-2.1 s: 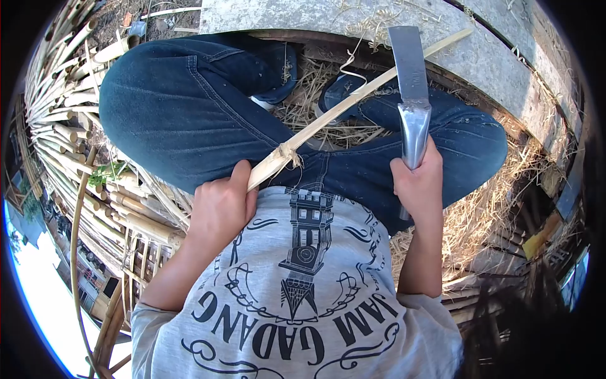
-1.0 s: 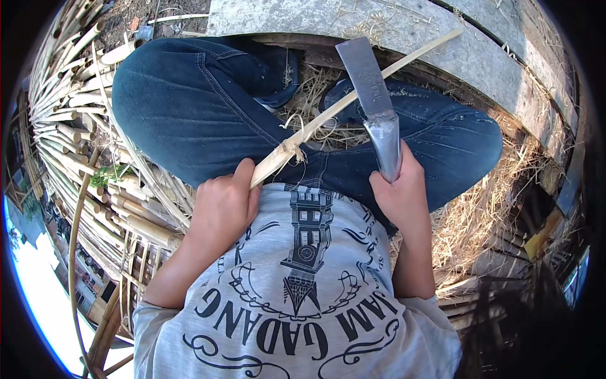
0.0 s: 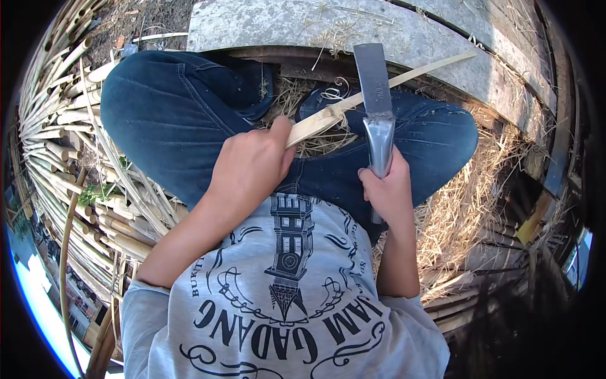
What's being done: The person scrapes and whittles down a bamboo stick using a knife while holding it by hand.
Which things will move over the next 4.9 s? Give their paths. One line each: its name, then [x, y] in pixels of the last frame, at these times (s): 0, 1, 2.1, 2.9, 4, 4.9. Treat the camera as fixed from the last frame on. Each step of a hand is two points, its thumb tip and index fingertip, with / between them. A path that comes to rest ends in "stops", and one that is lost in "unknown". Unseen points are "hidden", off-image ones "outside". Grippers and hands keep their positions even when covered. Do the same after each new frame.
metal-handled knife: [380, 118] [443, 90] [435, 101] [439, 93] [426, 93] [401, 101]
whittled bamboo stick: [358, 99] [351, 101] [351, 99] [352, 100] [347, 100] [344, 100]
left hand: [287, 147]/[275, 139] [296, 172]/[271, 159] [282, 147]/[269, 155] [280, 146]/[269, 155] [285, 143]/[271, 154] [283, 144]/[274, 152]
right hand: [362, 175]/[364, 154] [424, 121]/[432, 126] [413, 142]/[420, 138] [426, 139]/[427, 121] [415, 138]/[419, 118] [392, 150]/[397, 133]

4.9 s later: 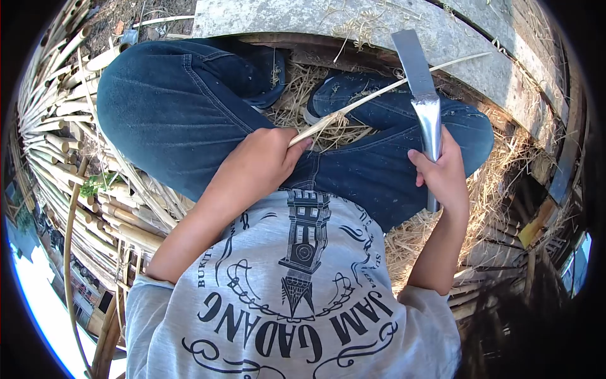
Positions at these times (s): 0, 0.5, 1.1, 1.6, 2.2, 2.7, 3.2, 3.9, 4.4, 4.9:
metal-handled knife: [425, 101] [405, 121] [407, 120] [395, 123] [417, 115] [388, 122] [384, 127] [387, 123] [381, 127] [376, 134]
right hand: [412, 152]/[418, 134] [390, 169]/[398, 146] [392, 172]/[402, 152] [379, 176]/[389, 151] [385, 174]/[390, 155] [370, 185]/[375, 164] [372, 190]/[375, 167] [377, 180]/[378, 152] [366, 198]/[368, 175] [368, 195]/[365, 175]

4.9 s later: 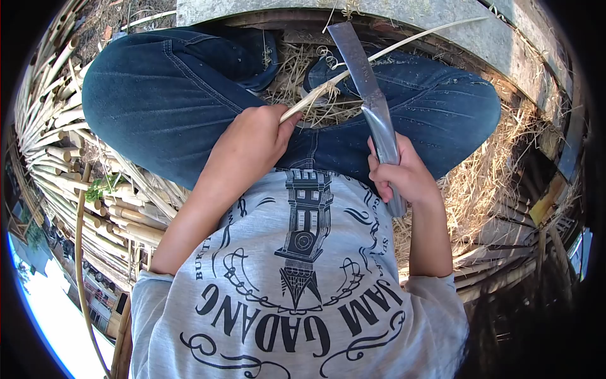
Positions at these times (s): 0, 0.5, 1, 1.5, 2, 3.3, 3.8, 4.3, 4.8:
metal-handled knife: [375, 104] [379, 103] [378, 103] [370, 103] [372, 106] [380, 96] [377, 95] [380, 95] [385, 92]
left hand: [296, 116]/[284, 126] [294, 117]/[281, 127] [297, 117]/[283, 126] [296, 116]/[282, 126] [296, 114]/[282, 126] [301, 354]/[360, 260] outside/[449, 352] outside/[452, 371] outside
right hand: [371, 170]/[367, 149] [379, 169]/[371, 144] [377, 168]/[370, 138] [371, 164]/[366, 135] [376, 163]/[372, 140] [379, 158]/[372, 130] [378, 158]/[371, 128] [378, 158]/[381, 140] [386, 147]/[385, 133]

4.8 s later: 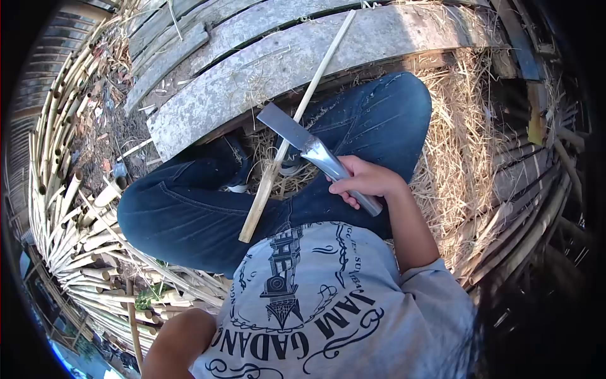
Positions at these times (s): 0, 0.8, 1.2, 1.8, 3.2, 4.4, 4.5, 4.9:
metal-handled knife: [313, 148] [302, 164] [304, 162] [349, 162] [297, 157] [299, 157] [289, 154] [425, 47]
left hand: outside/[266, 311] [262, 211]/[254, 209] [264, 204]/[261, 212] [259, 200]/[259, 213] [254, 211]/[251, 222] [258, 205]/[253, 215] [256, 204]/[252, 215] [250, 210]/[247, 220]
right hand: [334, 188]/[331, 177] [315, 187]/[325, 166] [312, 178]/[335, 164] [356, 180]/[384, 165] [304, 172]/[334, 153] [303, 178]/[326, 158] [296, 174]/[322, 154] [424, 62]/[436, 71]

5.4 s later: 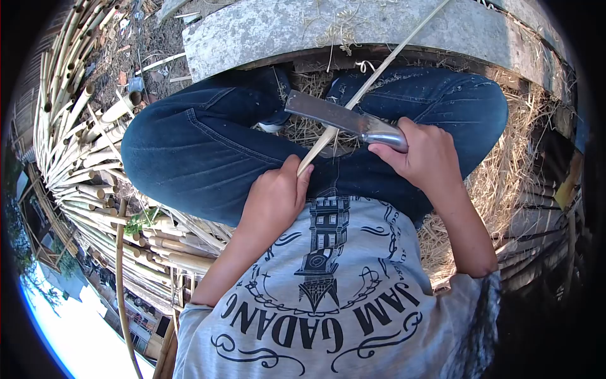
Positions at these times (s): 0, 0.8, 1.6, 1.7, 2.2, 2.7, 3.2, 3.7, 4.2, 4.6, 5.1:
metal-handled knife: [365, 128] [399, 100] [390, 119] [398, 118] [415, 107] [474, 82] [376, 114] [454, 74] [412, 37] [346, 53] [495, 62]
whittled bamboo stick: [358, 97] [356, 99] [361, 97] [361, 97] [367, 91] [370, 84] [389, 79] [371, 80] [331, 56] [317, 60] [404, 75]
left hand: [310, 169]/[296, 178] [305, 170]/[295, 177] [307, 166]/[296, 175] [308, 168]/[294, 176] [311, 171]/[298, 177] [309, 171]/[311, 181] [322, 174]/[303, 193] [295, 179]/[284, 197] [243, 175]/[241, 209] [226, 203]/[224, 234] [290, 248]/[252, 258]
right hand: [368, 150]/[402, 139] [399, 119]/[430, 120] [390, 138]/[427, 125] [396, 135]/[433, 123] [408, 131]/[438, 135] [469, 95]/[477, 126] [386, 140]/[413, 145] [462, 99]/[468, 117] [419, 57]/[429, 81] [363, 103]/[372, 78] [487, 83]/[479, 92]

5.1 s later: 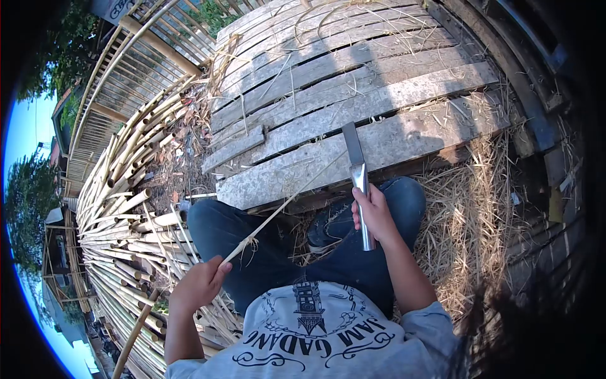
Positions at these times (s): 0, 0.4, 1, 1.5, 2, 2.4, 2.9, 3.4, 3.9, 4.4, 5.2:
metal-handled knife: [359, 171] [344, 171] [317, 190] [335, 182] [337, 171] [326, 181] [309, 196] [337, 178] [353, 170] [340, 169] [334, 167]
whittled bamboo stick: [280, 208] [268, 203] [261, 205] [261, 213] [258, 213] [261, 215] [262, 215] [262, 218] [262, 217] [262, 213] [260, 212]
left hand: [229, 267]/[219, 274] [219, 247]/[207, 257] [224, 243]/[213, 252] [222, 249]/[214, 256] [218, 249]/[211, 257] stops
right hand: [352, 189]/[355, 197] [334, 193]/[341, 196] [323, 204]/[331, 205] [339, 197]/[348, 198] [341, 188]/[349, 191] [330, 197]/[338, 199] [318, 207]/[327, 208] [343, 195]/[351, 197] [359, 188]/[369, 191] [345, 190]/[354, 190] [342, 187]/[352, 188]

